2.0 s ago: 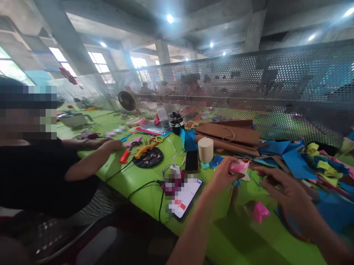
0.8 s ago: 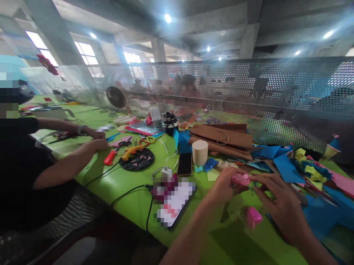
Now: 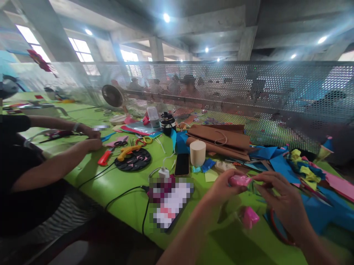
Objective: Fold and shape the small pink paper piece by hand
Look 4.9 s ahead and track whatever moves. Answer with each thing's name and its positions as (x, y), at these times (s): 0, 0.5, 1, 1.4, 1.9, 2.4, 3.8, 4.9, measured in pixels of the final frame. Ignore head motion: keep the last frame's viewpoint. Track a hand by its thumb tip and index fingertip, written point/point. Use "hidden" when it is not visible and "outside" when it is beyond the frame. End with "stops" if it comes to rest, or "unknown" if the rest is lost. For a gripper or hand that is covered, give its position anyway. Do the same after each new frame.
right hand: (257, 185)/(254, 181) (255, 187)/(248, 183) (256, 184)/(255, 183) (256, 184)/(257, 188) (257, 184)/(258, 188) (256, 186)/(252, 182) (251, 187)/(250, 183) (251, 187)/(248, 185)

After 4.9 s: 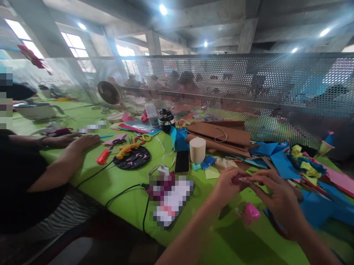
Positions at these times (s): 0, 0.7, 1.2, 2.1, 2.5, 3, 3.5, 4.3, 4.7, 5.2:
small light pink folded paper: (243, 180) (244, 179) (243, 177) (242, 179) (241, 179) (218, 172) (202, 168) (205, 167) stops
small bright pink folded paper: (251, 213) (251, 213) (251, 213) (251, 213) (251, 213) (251, 213) (251, 213) (257, 207) (251, 184) (263, 195)
left hand: (251, 184)/(249, 177) (250, 184)/(250, 178) (255, 182)/(247, 179) (251, 179)/(245, 179) (245, 178)/(244, 179) (242, 174)/(243, 176) (222, 162)/(221, 155) (257, 214)/(253, 204) (259, 184)/(248, 174) (274, 208)/(266, 183)
right hand: (252, 183)/(249, 181) (261, 178)/(259, 177) (253, 179)/(253, 182) (251, 179)/(252, 183) (249, 180)/(249, 181) (247, 178)/(248, 178) (215, 156)/(217, 155) (273, 194)/(269, 191) (258, 205)/(258, 198) (273, 196)/(275, 205)

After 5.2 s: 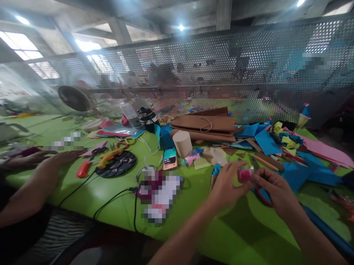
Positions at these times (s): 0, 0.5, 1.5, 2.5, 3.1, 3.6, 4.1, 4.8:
left hand: (254, 185)/(247, 163) (253, 184)/(250, 166) (255, 187)/(254, 166) (252, 188)/(254, 167) (251, 186)/(247, 177) (246, 182)/(246, 186) (241, 177)/(240, 183) (259, 194)/(252, 168)
right hand: (253, 174)/(257, 181) (253, 174)/(254, 181) (253, 176)/(254, 181) (252, 176)/(253, 179) (250, 176)/(251, 180) (250, 179)/(249, 181) (251, 176)/(253, 180) (257, 177)/(259, 184)

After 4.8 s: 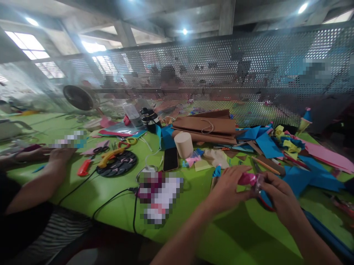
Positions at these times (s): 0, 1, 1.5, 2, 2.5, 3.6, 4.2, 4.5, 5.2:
small bright pink folded paper: (250, 180) (245, 179) (247, 180) (245, 180) (242, 180) (249, 185) stops
left hand: (260, 197)/(254, 171) (247, 181)/(244, 185) (247, 182)/(244, 186) (247, 178)/(243, 183) (248, 181)/(241, 182) (254, 183)/(245, 189) (250, 179)/(242, 186) (250, 178)/(243, 184) (253, 181)/(246, 186)
right hand: (258, 180)/(261, 187) (256, 182)/(258, 179) (253, 184)/(251, 178) (252, 185)/(250, 180) (250, 186)/(249, 182) (252, 187)/(246, 182) (251, 185)/(247, 180) (250, 186)/(246, 180) (254, 184)/(253, 185)

